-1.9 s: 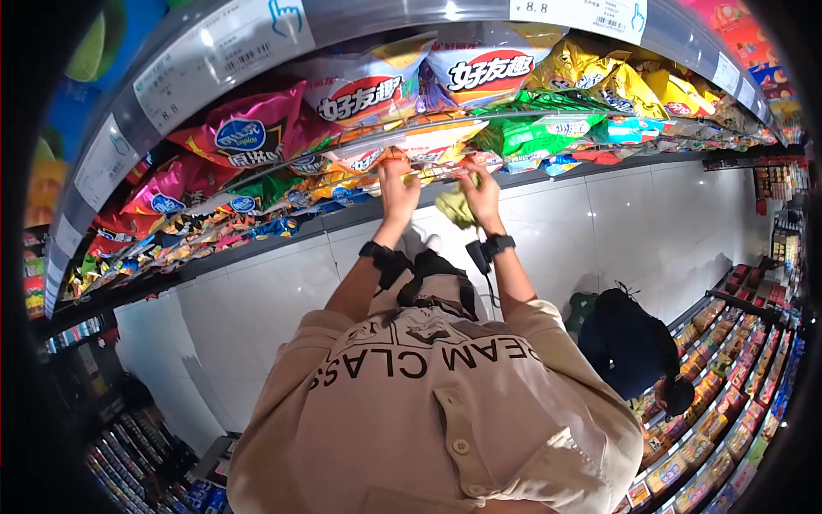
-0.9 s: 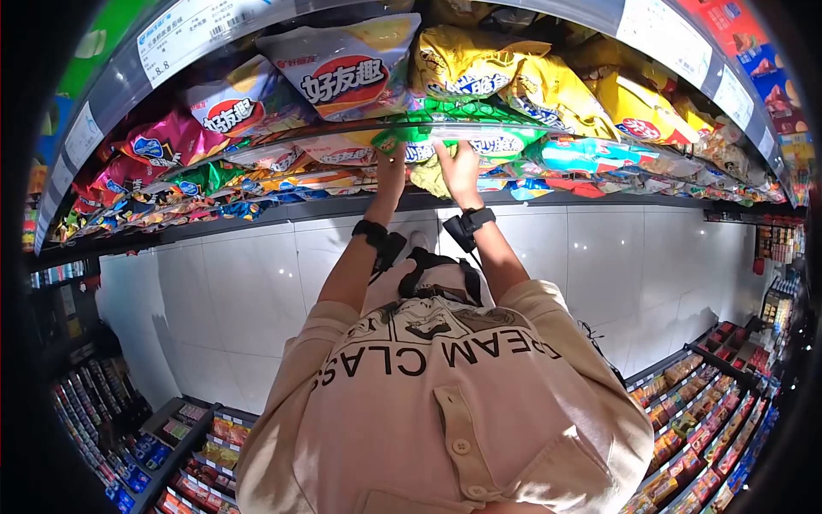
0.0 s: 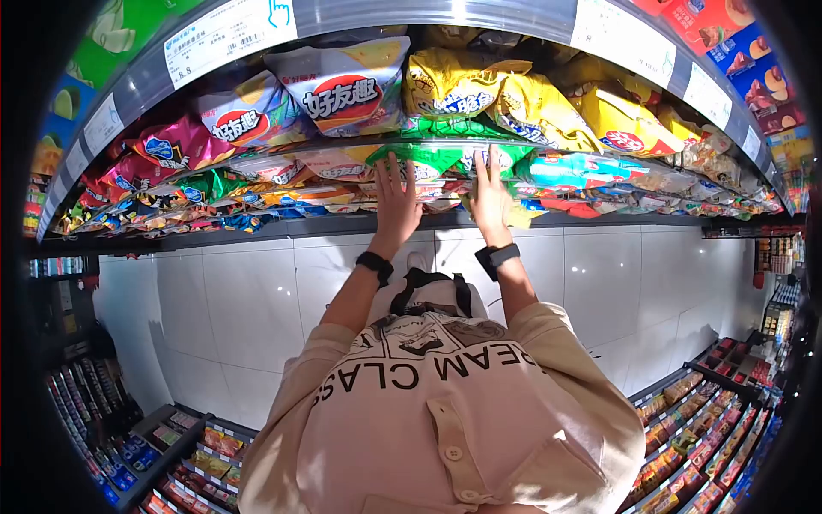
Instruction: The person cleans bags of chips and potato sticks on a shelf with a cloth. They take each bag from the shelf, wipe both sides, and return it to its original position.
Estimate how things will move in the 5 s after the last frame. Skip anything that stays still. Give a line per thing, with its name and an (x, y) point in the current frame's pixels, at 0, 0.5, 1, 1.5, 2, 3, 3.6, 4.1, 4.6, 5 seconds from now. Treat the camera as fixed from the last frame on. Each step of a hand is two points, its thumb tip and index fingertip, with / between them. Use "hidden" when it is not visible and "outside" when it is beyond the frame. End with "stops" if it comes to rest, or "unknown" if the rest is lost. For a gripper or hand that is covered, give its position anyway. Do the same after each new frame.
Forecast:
yellow-green cloth: (511, 213) (445, 219) (308, 217) (297, 195) (328, 199) (210, 231) (208, 211) (249, 193) (248, 205) (250, 194)
left hand: (417, 202)/(410, 161) (359, 205)/(355, 189) (272, 170)/(257, 164) (258, 169)/(261, 166) (266, 164)/(266, 167) (190, 210)/(184, 216) (190, 210)/(189, 196) (204, 193)/(201, 177) (208, 182)/(213, 171) (202, 183)/(206, 172)
right hand: (478, 189)/(479, 154) (453, 212)/(450, 191) (294, 194)/(300, 168) (282, 173)/(300, 166) (316, 178)/(333, 172) (203, 211)/(207, 197) (207, 187)/(215, 175) (242, 173)/(243, 166) (241, 187)/(239, 181) (236, 173)/(243, 162)

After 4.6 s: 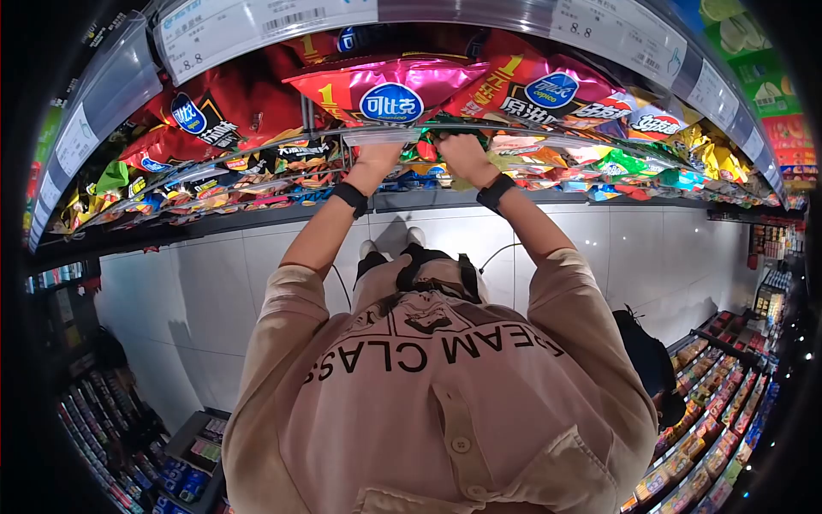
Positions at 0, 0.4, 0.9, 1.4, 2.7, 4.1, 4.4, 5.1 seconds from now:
yellow-green cloth: (460, 175) (468, 163) (466, 155) (465, 154) (472, 183) (267, 201) (243, 155) (309, 193)
red Copico tomato chip bag: (212, 118) (212, 118) (212, 118) (212, 118) (212, 118) (212, 118) (206, 115) (255, 126)
left hand: (397, 139)/(406, 126) (388, 139)/(394, 125) (434, 151)/(437, 131) (427, 130)/(429, 127) (426, 117)/(427, 121) (243, 273)/(233, 245) (206, 172)/(181, 132) (226, 210)/(178, 163)
right hand: (448, 151)/(442, 144) (450, 135)/(453, 123) (457, 116)/(457, 113) (456, 118)/(454, 117) (482, 161)/(469, 134) (257, 196)/(271, 174) (223, 152)/(245, 107) (305, 163)/(310, 139)

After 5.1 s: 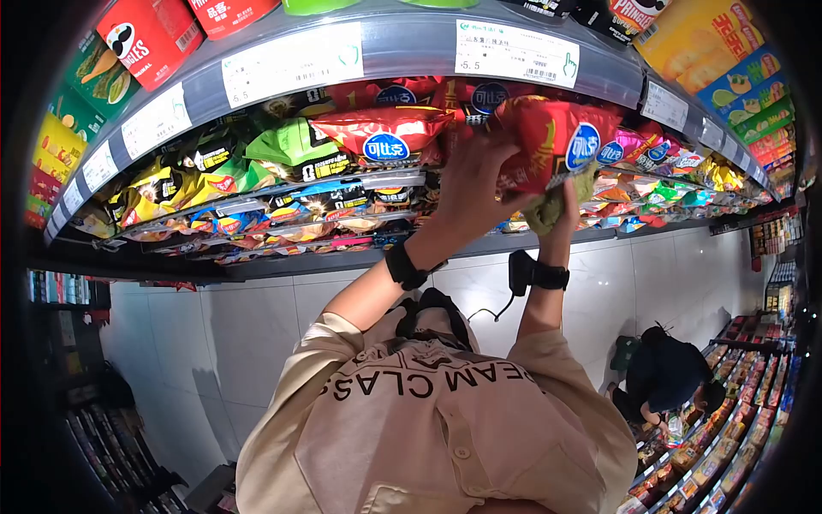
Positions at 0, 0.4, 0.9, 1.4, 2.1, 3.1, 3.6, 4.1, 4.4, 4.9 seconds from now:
yellow-green cloth: (555, 203) (513, 275) (524, 270) (548, 309) (597, 264) (565, 273) (542, 340) (532, 348) (534, 327) (527, 319)
red Copico tomato chip bag: (555, 144) (493, 207) (468, 261) (523, 299) (555, 260) (517, 274) (514, 293) (516, 291) (505, 302) (503, 308)
left hand: (532, 200)/(514, 146) (494, 255)/(472, 180) (471, 286)/(455, 261) (519, 321)/(496, 286) (556, 296)/(538, 264) (520, 307)/(490, 275) (488, 307)/(471, 264) (543, 334)/(472, 261) (488, 298)/(479, 262) (495, 287)/(483, 259)
right hand: (564, 180)/(551, 165) (531, 248)/(531, 226) (529, 247)/(527, 238) (567, 270)/(548, 256) (586, 267)/(597, 245) (557, 273)/(569, 246) (526, 335)/(520, 293) (508, 337)/(521, 286) (522, 324)/(536, 280) (515, 314)/(524, 279)

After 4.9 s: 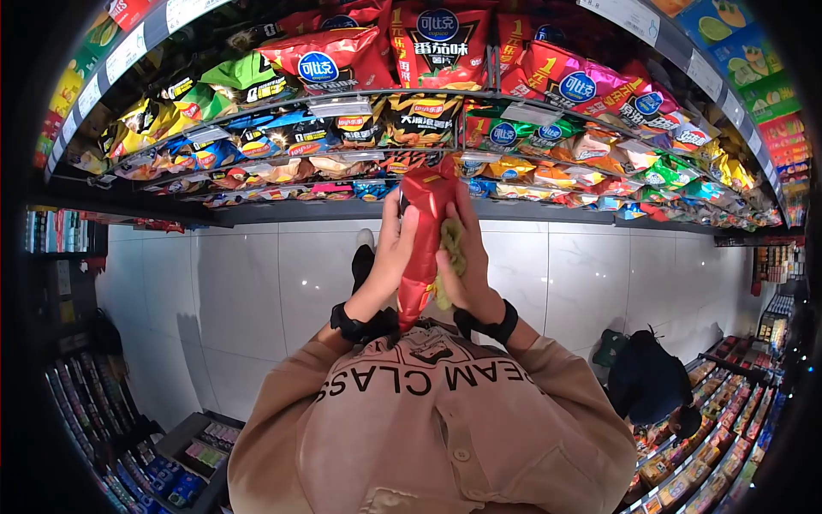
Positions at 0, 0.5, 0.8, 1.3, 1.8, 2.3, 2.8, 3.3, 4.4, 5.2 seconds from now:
yellow-green cloth: (450, 254) (462, 232) (457, 257) (454, 243) (442, 229) (432, 217) (422, 294) (458, 283) (490, 95) (473, 102)
red Copico tomato chip bag: (423, 238) (415, 237) (400, 228) (399, 222) (387, 203) (375, 179) (468, 213) (483, 182) (441, 32) (433, 34)
left hand: (416, 213)/(414, 185) (418, 243)/(414, 207) (390, 234)/(382, 200) (409, 263)/(378, 198) (406, 239)/(378, 203) (394, 213)/(364, 180) (439, 236)/(424, 213) (463, 255)/(484, 223) (438, 65)/(400, 35) (414, 66)/(410, 46)
right hand: (438, 248)/(447, 204) (463, 214)/(478, 169) (467, 211)/(465, 183) (441, 209)/(443, 203) (450, 180)/(455, 152) (428, 208)/(433, 160) (414, 263)/(453, 216) (479, 226)/(475, 202) (456, 66)/(492, 49) (451, 77)/(471, 62)

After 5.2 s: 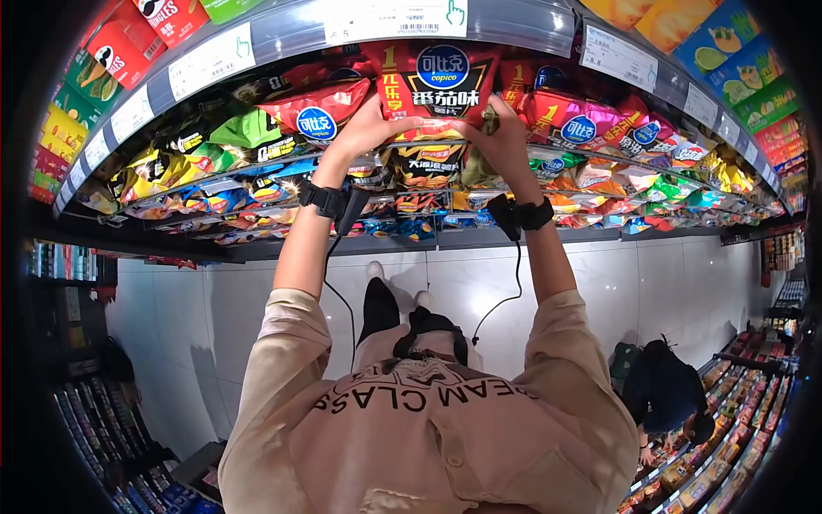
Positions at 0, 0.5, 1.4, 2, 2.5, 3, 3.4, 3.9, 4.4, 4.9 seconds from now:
yellow-green cloth: (479, 154) (486, 171) (485, 156) (472, 169) (360, 232) (331, 223) (294, 272) (272, 290) (222, 250) (240, 244)
red Copico tomato chip bag: (437, 87) (449, 104) (445, 89) (447, 95) stops
blue Lay's lime chip bag: (301, 176) (301, 176) (301, 176) (301, 176) (301, 176) (288, 185) (252, 225) (247, 257) (238, 246) (238, 260)
left hand: (421, 122)/(414, 98) (423, 135)/(422, 100) (426, 83)/(414, 83) (405, 182)/(381, 147) (294, 197)/(290, 164) (281, 210)/(279, 201) (243, 247)/(231, 211) (255, 284)/(263, 246) (243, 274)/(250, 252) (246, 294)/(248, 256)
right hand: (456, 131)/(475, 113) (459, 138)/(476, 113) (467, 87)/(496, 98) (481, 130)/(509, 126) (348, 199)/(362, 180) (326, 200)/(327, 185) (305, 245)/(304, 236) (283, 233)/(291, 214) (228, 283)/(217, 247) (249, 265)/(227, 238)

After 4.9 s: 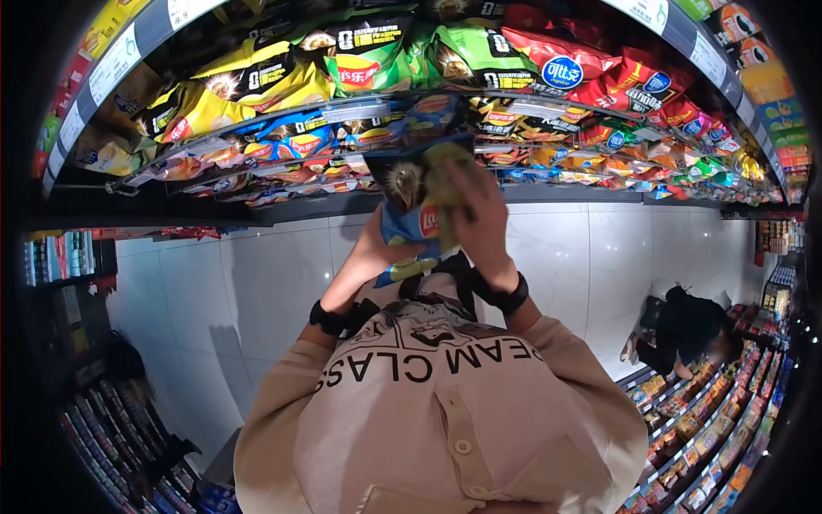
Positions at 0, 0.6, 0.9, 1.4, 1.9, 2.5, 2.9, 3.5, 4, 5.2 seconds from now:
yellow-green cloth: (447, 182) (499, 200) (484, 200) (471, 153) (471, 230) (429, 254) (438, 270) (498, 241) (510, 255) (550, 285)
blue Lay's lime chip bag: (417, 206) (440, 208) (434, 190) (443, 209) (389, 148) (381, 136) (379, 141) (397, 125) (420, 129) (478, 171)
left hand: (422, 249)/(406, 202) (434, 226)/(425, 202) (446, 228)/(441, 200) (434, 234)/(419, 193) (374, 183)/(357, 161) (334, 166)/(340, 150) (305, 164)/(329, 142) (323, 177)/(350, 150) (301, 188)/(331, 154) (386, 173)/(418, 169)
right hand: (447, 211)/(436, 173) (492, 215)/(503, 175) (484, 215)/(499, 174) (480, 194)/(477, 164) (462, 216)/(460, 193) (426, 228)/(418, 222) (434, 248)/(430, 234) (502, 219)/(499, 205) (517, 226)/(519, 219) (557, 232)/(557, 241)

